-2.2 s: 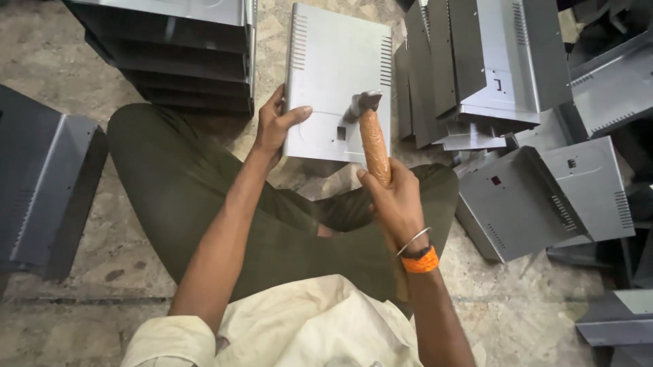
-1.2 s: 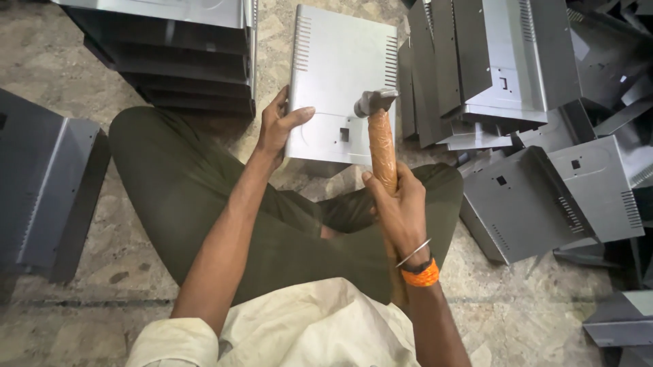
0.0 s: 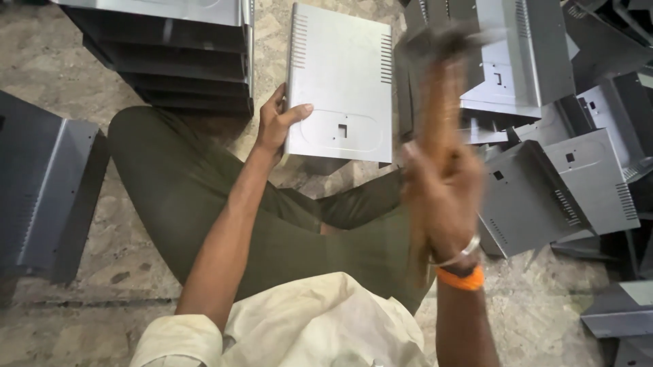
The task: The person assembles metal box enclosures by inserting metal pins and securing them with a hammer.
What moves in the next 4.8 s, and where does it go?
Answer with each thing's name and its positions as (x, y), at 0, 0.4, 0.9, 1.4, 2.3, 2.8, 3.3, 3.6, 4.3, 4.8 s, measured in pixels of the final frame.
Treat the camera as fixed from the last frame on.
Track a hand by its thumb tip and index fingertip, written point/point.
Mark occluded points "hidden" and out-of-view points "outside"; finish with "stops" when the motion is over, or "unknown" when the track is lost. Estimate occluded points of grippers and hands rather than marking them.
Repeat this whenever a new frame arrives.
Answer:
wooden-handled hammer: (434, 148) (372, 190) (378, 189) (386, 186) (440, 144) (429, 171) (393, 149) (392, 144) (389, 132) (386, 122)
grey vented metal cover: (340, 86) (341, 83) (345, 83) (347, 87) (342, 92) (336, 84) (328, 83) (343, 96) outside outside
left hand: (308, 109)/(303, 84) (312, 108)/(307, 85) (313, 110)/(306, 85) (314, 110)/(309, 88) (314, 114)/(309, 93) (297, 116)/(305, 98) (275, 117)/(292, 107) (291, 118)/(301, 93) outside outside
right hand: (409, 148)/(419, 142) (351, 192)/(359, 178) (363, 195)/(368, 188) (362, 185)/(369, 182) (423, 148)/(411, 147) (419, 153)/(416, 164) (391, 154)/(402, 148) (406, 131)/(388, 123) outside outside

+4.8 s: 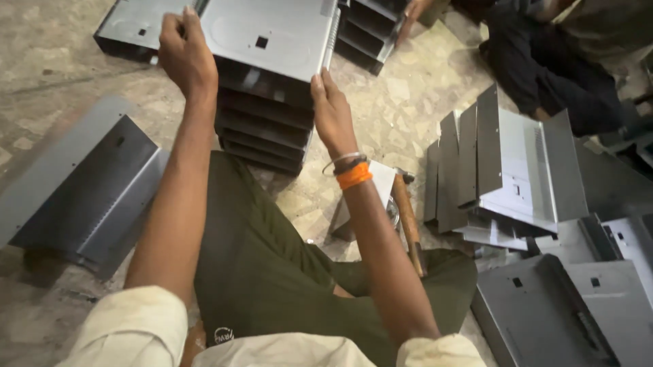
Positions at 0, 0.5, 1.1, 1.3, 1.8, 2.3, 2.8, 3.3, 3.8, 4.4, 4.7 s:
grey vented metal cover: (270, 20) (267, 69) stops
small metal pin: hidden hidden hidden hidden hidden (391, 220) (365, 220) stops
left hand: (187, 11)/(195, 38) (338, 173)/(334, 168) (343, 213)/(342, 207) (342, 212)/(341, 206) (343, 216)/(344, 209) (343, 214)/(344, 207) (344, 213)/(345, 206) stops
right hand: (317, 78)/(326, 70) (406, 212)/(406, 207) (388, 220)/(390, 212) (386, 221)/(390, 212) (391, 219)/(391, 213) (398, 228)/(399, 219) (368, 222)/(369, 219) (385, 224)/(395, 214) (384, 211)/(392, 190) (455, 208)/(463, 204) (495, 186)/(518, 181)

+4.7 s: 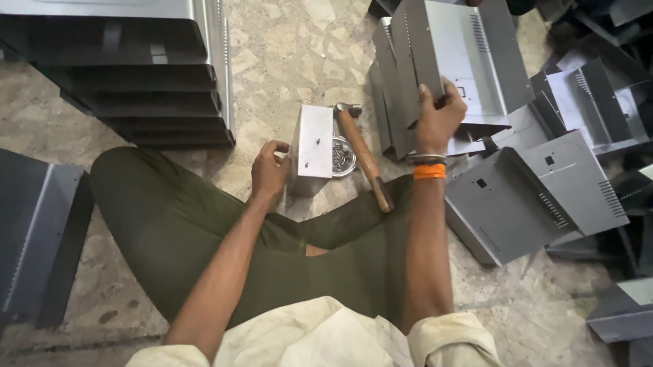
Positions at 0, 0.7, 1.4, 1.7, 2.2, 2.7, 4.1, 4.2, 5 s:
grey vented metal cover: (461, 61) (338, 62) (316, 90) (315, 100) stops
left hand: (288, 159)/(286, 148) (277, 99)/(278, 76) (274, 122)/(280, 113) (274, 135)/(279, 117) stops
right hand: (428, 88)/(450, 75) (407, 117)/(407, 103) (363, 158)/(367, 138) (358, 163)/(366, 143) stops

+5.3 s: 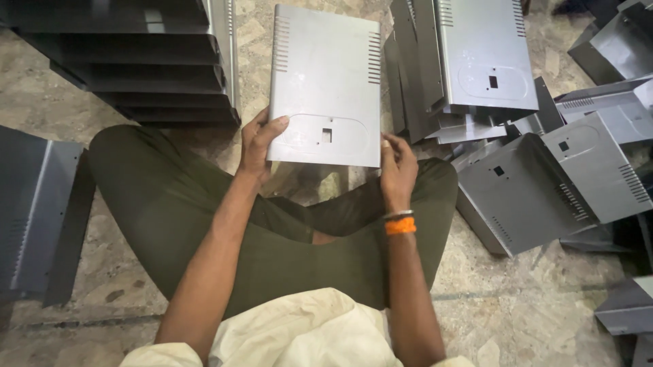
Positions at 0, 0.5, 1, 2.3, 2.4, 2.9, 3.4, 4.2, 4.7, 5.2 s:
wooden-handled hammer: hidden hidden (422, 123) (364, 184) (383, 174) (366, 205) (363, 202) (524, 154) (563, 150) (408, 177)
left hand: (282, 121)/(288, 104) (282, 123)/(286, 104) (281, 121)/(286, 103) (287, 121)/(289, 104) (288, 120)/(289, 104) (289, 122)/(290, 110) (289, 123)/(288, 109) (292, 125)/(292, 110) (290, 125)/(290, 111) (276, 130)/(287, 122)
right hand: (391, 141)/(383, 137) (378, 126)/(385, 122) (399, 143)/(408, 141) (349, 186)/(358, 187) (368, 173)/(376, 172) (351, 210)/(360, 201) (350, 205)/(355, 208) (459, 170)/(443, 170) (490, 156)/(478, 157) (393, 165)/(395, 178)

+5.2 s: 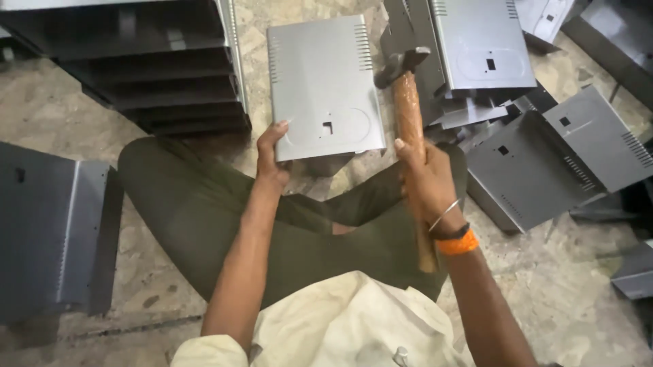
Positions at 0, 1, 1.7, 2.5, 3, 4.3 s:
wooden-handled hammer: (414, 153) hidden (376, 112) stops
grey vented metal cover: (324, 89) (346, 61) outside outside outside outside
left hand: (281, 126)/(290, 117) (258, 118)/(286, 72) (293, 1)/outside outside outside (304, 113)/(302, 111)
right hand: (399, 145)/(401, 158) (396, 115)/(385, 96) outside outside outside (351, 125)/(344, 117)

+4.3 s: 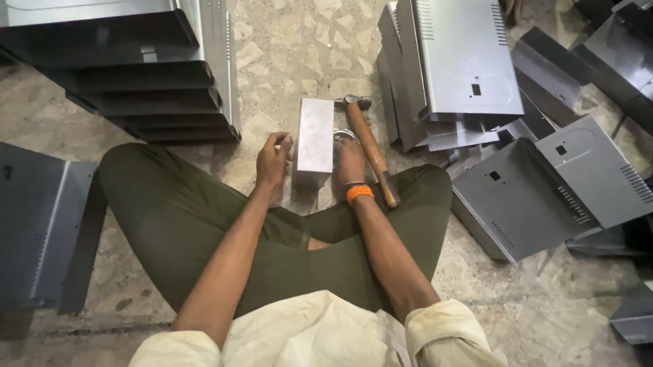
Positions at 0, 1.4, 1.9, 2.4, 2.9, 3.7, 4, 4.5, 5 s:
grey vented metal cover: (466, 56) (466, 56) (466, 56) (466, 56) (469, 50) (352, 19) (317, 53) (314, 83) (311, 83)
left hand: (290, 139)/(289, 136) (288, 141)/(284, 137) (290, 143)/(286, 138) (289, 145)/(285, 139) (290, 142)/(286, 136) (297, 58)/(308, 44) (271, 92)/(284, 80) (276, 117)/(277, 95) (272, 119)/(275, 94)
right hand: (341, 151)/(335, 143) (320, 159)/(319, 143) (336, 140)/(344, 139) (318, 141)/(323, 125) (477, 104)/(468, 99) (344, 135)/(356, 106) (398, 136)/(394, 111) (354, 158)/(368, 135) (349, 157)/(364, 134)

